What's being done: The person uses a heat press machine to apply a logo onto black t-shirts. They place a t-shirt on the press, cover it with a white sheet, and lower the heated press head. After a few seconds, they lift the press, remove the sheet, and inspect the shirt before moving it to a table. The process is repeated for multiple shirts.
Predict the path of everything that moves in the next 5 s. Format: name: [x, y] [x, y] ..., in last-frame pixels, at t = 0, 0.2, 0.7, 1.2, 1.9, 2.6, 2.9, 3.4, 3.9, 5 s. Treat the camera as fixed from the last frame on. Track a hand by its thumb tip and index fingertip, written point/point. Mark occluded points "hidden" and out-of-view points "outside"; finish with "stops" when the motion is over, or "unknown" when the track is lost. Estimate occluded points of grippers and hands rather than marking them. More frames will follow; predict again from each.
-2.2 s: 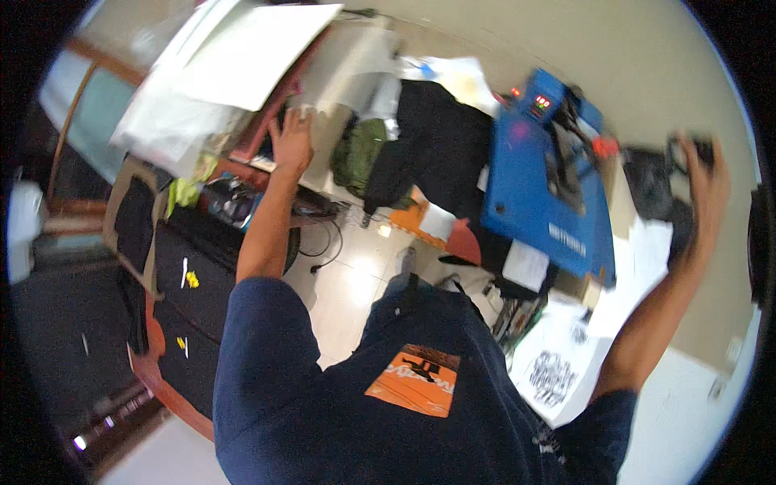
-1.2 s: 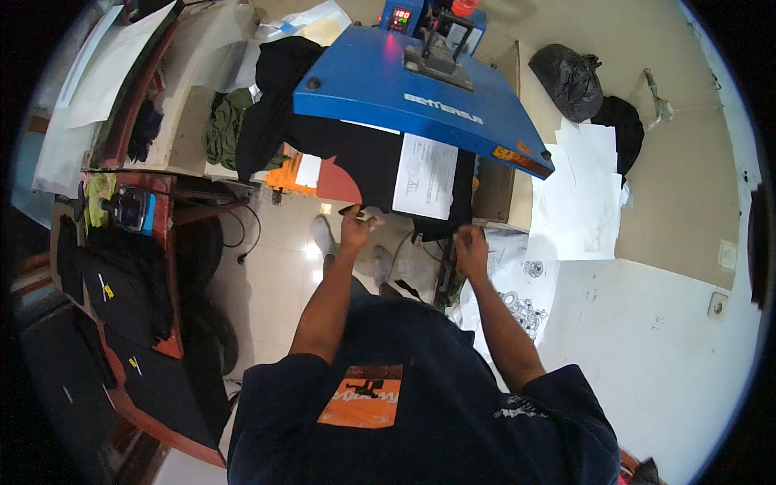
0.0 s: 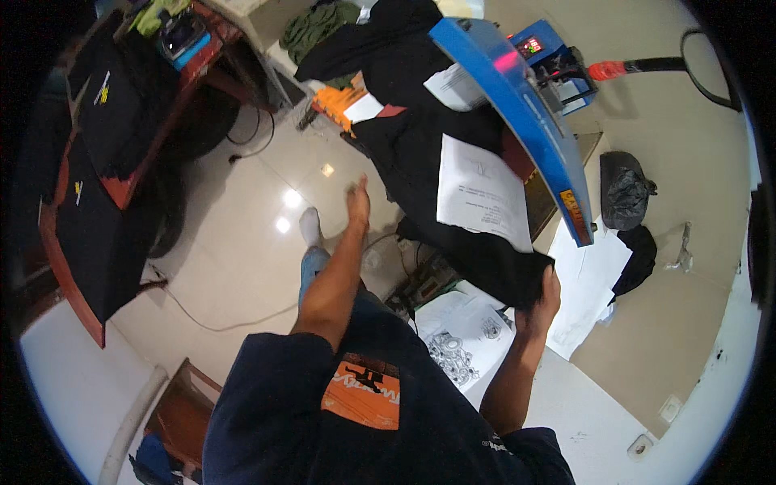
black t-shirt panel: [449, 200] [443, 244] [359, 316] [155, 431] outside outside stops
white paper cover sheet: [483, 194] [484, 262] [424, 231] hidden hidden hidden hidden hidden hidden hidden
left hand: [361, 170]/[354, 179] [397, 208]/[404, 211] [263, 259]/[276, 255] [155, 475]/[153, 471] outside outside outside outside outside outside
right hand: [551, 266]/[537, 252] [542, 311]/[529, 286] [596, 264]/[578, 244] [87, 328]/[77, 303] [117, 464]/[114, 462] outside outside outside outside outside

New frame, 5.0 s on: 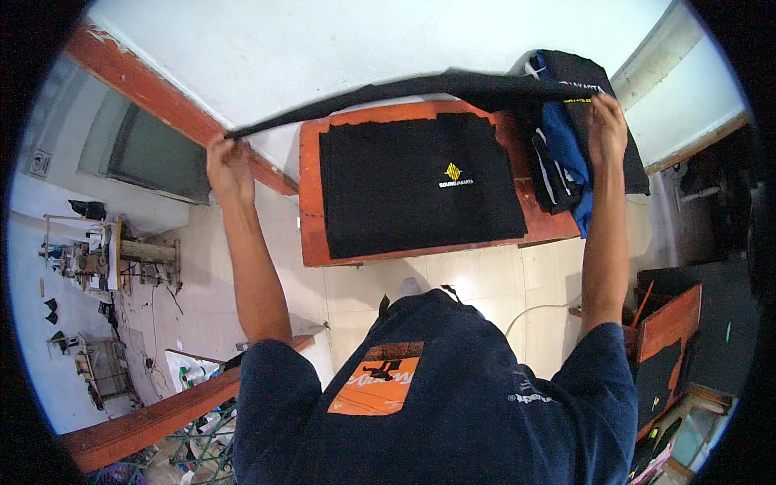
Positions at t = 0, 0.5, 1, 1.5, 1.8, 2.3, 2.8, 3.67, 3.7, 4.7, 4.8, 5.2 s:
black t-shirt panel: [412, 89] [418, 190] [432, 179] stops
white paper cover sheet: hidden [473, 174] [482, 173] [482, 173] [482, 173] [482, 173] [485, 159] [540, 253] [540, 271] outside outside outside
left hand: [230, 144]/[225, 138] [317, 248]/[314, 244] [327, 263]/[320, 250] [385, 276]/[383, 268] [465, 242]/[457, 235] [433, 193]/[428, 187] [455, 187]/[437, 160] [488, 195]/[481, 164] [488, 194]/[482, 164] [544, 348]/[541, 336] [549, 368]/[545, 358] outside/[555, 480]
right hand: [592, 102]/[594, 95] [531, 229]/[531, 226] [535, 269]/[531, 263] [481, 410]/[480, 413] [525, 372]/[524, 374] [465, 233]/[466, 220] [473, 186]/[484, 177] [549, 275]/[548, 279] [548, 294]/[547, 297] outside outside outside

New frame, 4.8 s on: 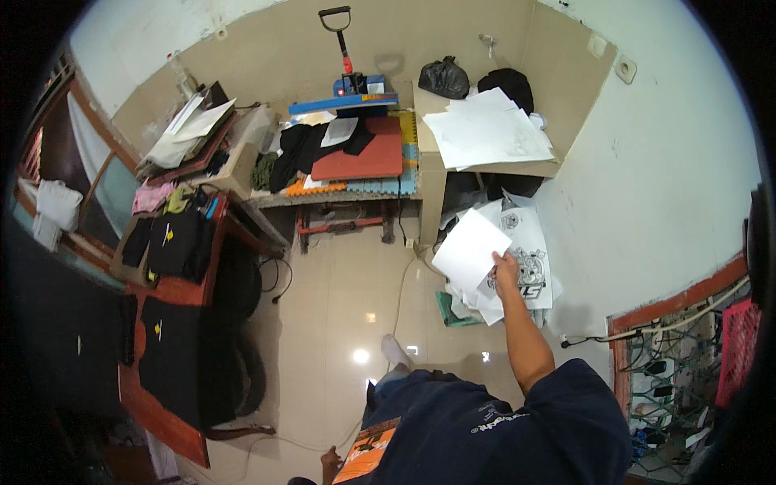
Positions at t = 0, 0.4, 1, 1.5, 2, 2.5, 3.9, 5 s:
white paper cover sheet: [470, 249] [486, 150] [489, 139] stops
black t-shirt panel: [309, 148] [309, 148] [309, 148] [309, 148] [301, 153] [312, 174] [215, 206] outside
white paper cover sheet: [338, 131] [338, 131] [338, 131] [338, 131] [338, 131] [357, 159] hidden hidden
left hand: [330, 442]/[335, 451] [303, 278]/[302, 280] [297, 204]/[302, 207] [310, 168]/[321, 171] [290, 155]/[296, 156] [297, 144]/[294, 145] [131, 271]/[122, 274] unknown
right hand: [493, 255]/[492, 255] [507, 165]/[508, 166] [493, 168]/[490, 177] [332, 186]/[335, 192] [309, 154]/[306, 162] [338, 175]/[345, 179] [265, 100]/[261, 104] outside

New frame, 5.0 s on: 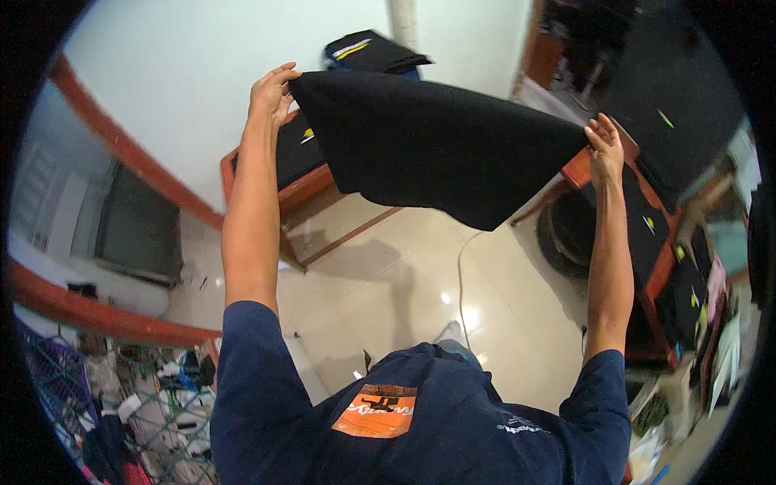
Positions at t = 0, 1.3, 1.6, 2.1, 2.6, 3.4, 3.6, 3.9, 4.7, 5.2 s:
black t-shirt panel: [436, 145] [261, 119] [246, 90] [284, 149] [284, 151] [302, 135] [302, 135] [302, 135] hidden hidden
black t-shirt panel with yellow logo: [643, 236] [643, 236] [643, 236] [643, 236] [643, 236] [643, 236] [643, 236] [643, 236] [643, 236] [621, 215]
left hand: [299, 72]/[297, 64] [182, 116]/[177, 113] [177, 117]/[170, 114] [244, 208]/[239, 204] [246, 220]/[242, 215] [322, 163]/[318, 157] [404, 178]/[405, 174] [510, 209]/[509, 210] [618, 189]/[622, 186] [624, 181]/[625, 179]
right hand: [590, 124]/[599, 111] [325, 37]/[326, 30] [329, 33]/[330, 25] [365, 139]/[360, 133] [372, 145]/[368, 141] [412, 250]/[417, 252] [466, 319]/[465, 324] [481, 387]/[476, 387] [535, 326]/[530, 330] [549, 313]/[545, 319]

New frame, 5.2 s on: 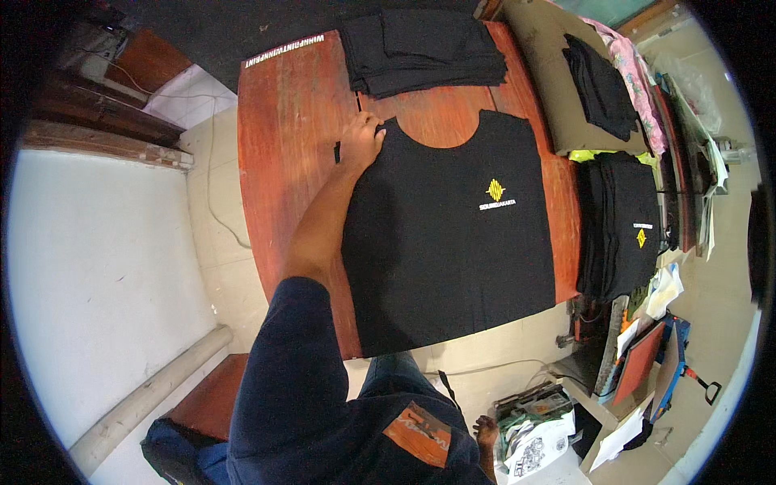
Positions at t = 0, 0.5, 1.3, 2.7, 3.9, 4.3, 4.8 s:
black t-shirt panel with yellow logo: [446, 230] [448, 234] [472, 314] [636, 390] [641, 320] [638, 320] [632, 324]
left hand: [383, 132]/[381, 121] [392, 128]/[392, 122] [421, 341]/[434, 329] [663, 333]/[664, 328] [664, 297]/[676, 284] [665, 289]/[675, 276] [664, 284]/[673, 274]
right hand: [479, 419]/[481, 417] [490, 405]/[491, 403] [505, 415]/[507, 410] [614, 442]/[616, 440] [647, 354]/[650, 354] [652, 346]/[655, 346] [655, 346]/[656, 347]

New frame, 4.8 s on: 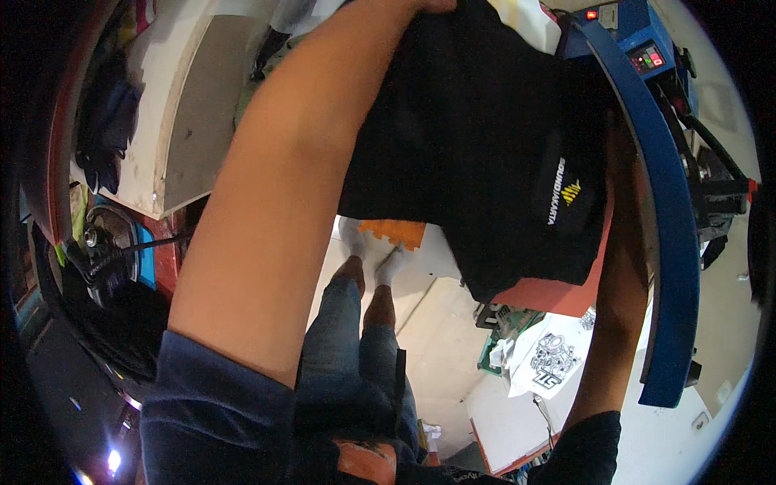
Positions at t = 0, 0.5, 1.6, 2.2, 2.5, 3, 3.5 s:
black t-shirt panel with yellow logo: [479, 152] [490, 142] [454, 154] [480, 163] [479, 165] [478, 164] [480, 147]
left hand: outside outside [401, 201]/[385, 197] [539, 71]/[537, 58] [544, 66]/[541, 55] [545, 57]/[541, 56] [555, 42]/[551, 29]
right hand: [611, 110]/[619, 101] [609, 110]/[619, 97] [604, 254]/[609, 251] [620, 141]/[620, 146] [619, 150]/[621, 154] [618, 153]/[620, 143] [611, 134]/[618, 123]

